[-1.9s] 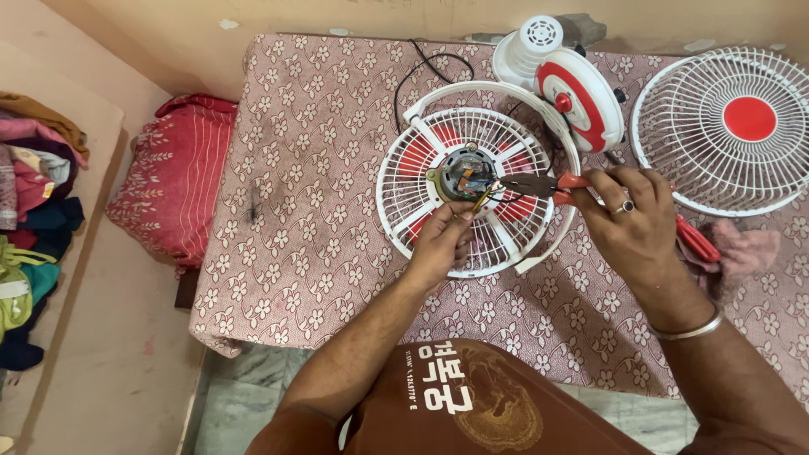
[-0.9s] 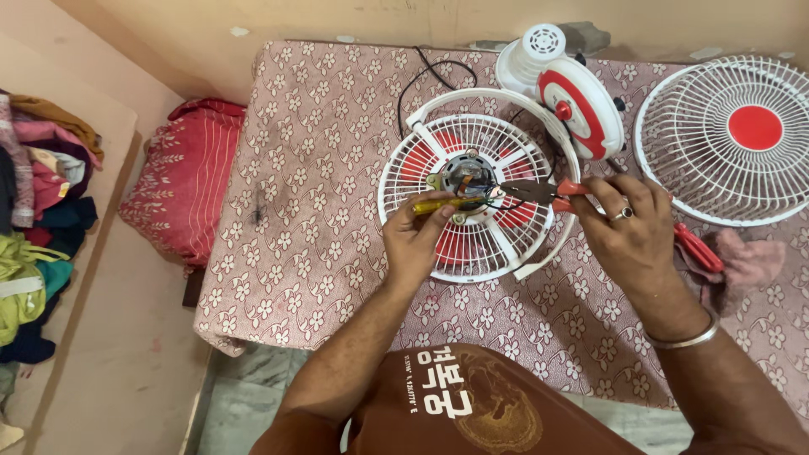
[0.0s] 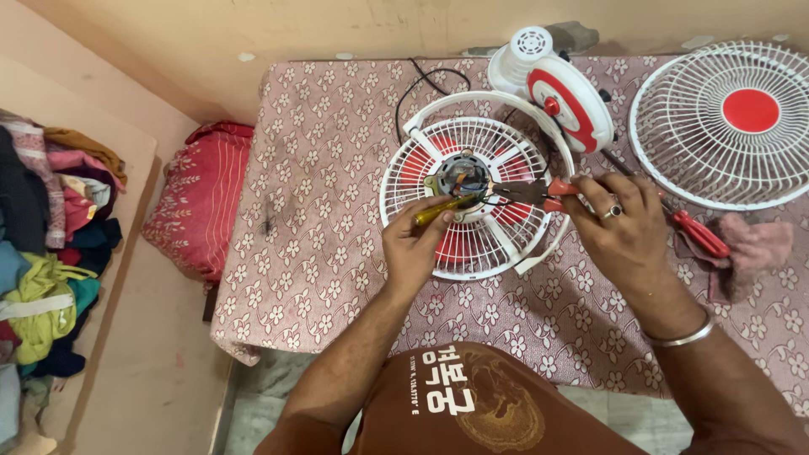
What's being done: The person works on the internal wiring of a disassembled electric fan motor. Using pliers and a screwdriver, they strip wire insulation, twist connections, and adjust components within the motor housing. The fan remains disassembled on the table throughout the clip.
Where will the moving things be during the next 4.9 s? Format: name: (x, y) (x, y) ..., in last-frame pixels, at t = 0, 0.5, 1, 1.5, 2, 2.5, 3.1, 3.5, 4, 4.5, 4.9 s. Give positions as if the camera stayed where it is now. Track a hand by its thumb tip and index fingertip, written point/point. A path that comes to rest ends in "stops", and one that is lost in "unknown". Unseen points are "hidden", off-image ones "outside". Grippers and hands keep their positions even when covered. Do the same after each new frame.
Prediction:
red-handled pliers: (546, 195) (547, 197) (545, 194) (545, 197) (541, 203) (528, 232) (537, 221) (545, 203) (538, 222) stops
right hand: (567, 209)/(571, 201) (565, 207)/(571, 201) (565, 205)/(570, 198) (565, 204)/(568, 203) (559, 212)/(563, 212) (539, 252)/(532, 251) (553, 240)/(537, 241) (562, 221)/(549, 223) (557, 237)/(541, 238) stops

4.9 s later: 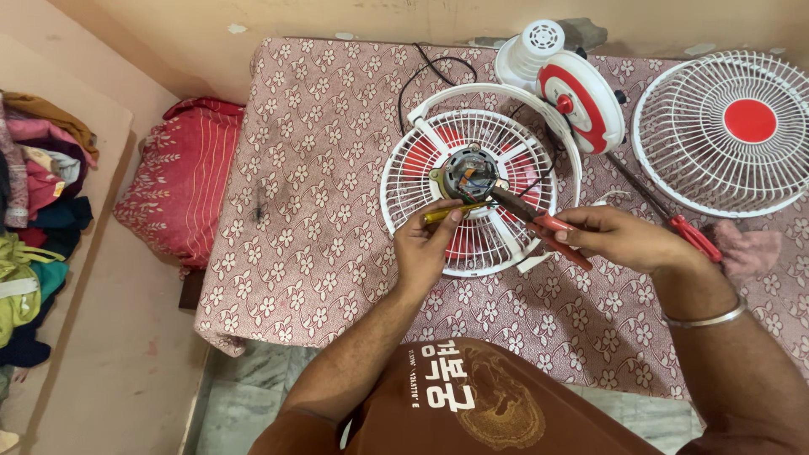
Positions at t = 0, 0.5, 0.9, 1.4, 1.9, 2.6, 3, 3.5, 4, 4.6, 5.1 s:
red-handled pliers: (536, 220) (540, 217) (548, 212) (554, 190) (558, 190) (555, 199) (547, 213) (537, 231) (528, 242) (546, 239) (528, 237)
left hand: (456, 216)/(456, 206) (455, 212)/(456, 201) (448, 207)/(452, 196) (451, 206)/(453, 197) (448, 203)/(450, 194) (446, 210)/(448, 201) (446, 210)/(448, 201) (447, 211)/(449, 201) (447, 209)/(450, 201) (440, 215)/(441, 206) (442, 207)/(443, 196)
right hand: (556, 234)/(538, 231) (560, 235)/(542, 231) (565, 240)/(558, 220) (562, 198)/(575, 186) (570, 191)/(597, 191) (564, 210)/(587, 203) (550, 227)/(579, 219) (537, 259)/(542, 242) (527, 270)/(539, 256) (551, 255)/(524, 249) (532, 247)/(510, 252)

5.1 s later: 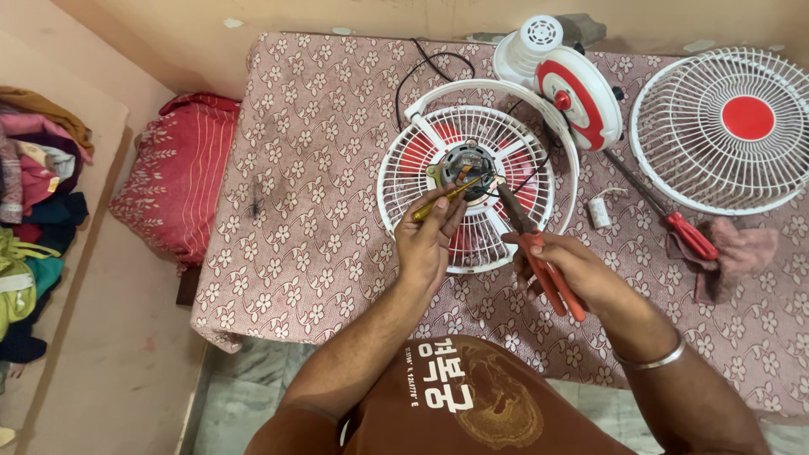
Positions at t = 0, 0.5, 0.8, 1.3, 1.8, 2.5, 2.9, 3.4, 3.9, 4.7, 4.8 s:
red-handled pliers: (528, 235) (535, 233) (533, 246) (523, 233) (522, 222) (531, 233) (522, 241) (519, 245) (520, 245) (515, 250) (515, 253)
right hand: (533, 246)/(510, 250) (525, 245)/(523, 236) (529, 257)/(522, 257) (546, 264)/(522, 248) (540, 249)/(525, 245) (541, 243)/(529, 262) (534, 251)/(519, 268) (535, 256)/(514, 258) (522, 274)/(520, 241) (504, 273)/(516, 253) (499, 279)/(512, 250)

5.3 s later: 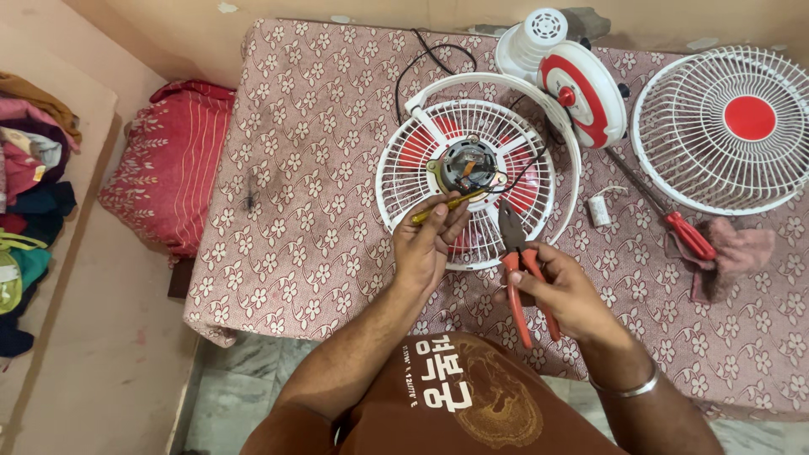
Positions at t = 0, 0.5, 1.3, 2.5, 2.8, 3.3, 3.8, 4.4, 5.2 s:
red-handled pliers: (518, 253) (506, 252) (510, 238) (510, 237) (520, 231) (506, 256) (507, 248) stops
right hand: (515, 276)/(506, 263) (510, 284)/(501, 259) (517, 269)/(512, 243) (516, 261)/(512, 244) (526, 254)/(516, 236) (518, 278)/(507, 265) (515, 277)/(504, 257) (512, 279)/(505, 256) (526, 262)/(516, 253)

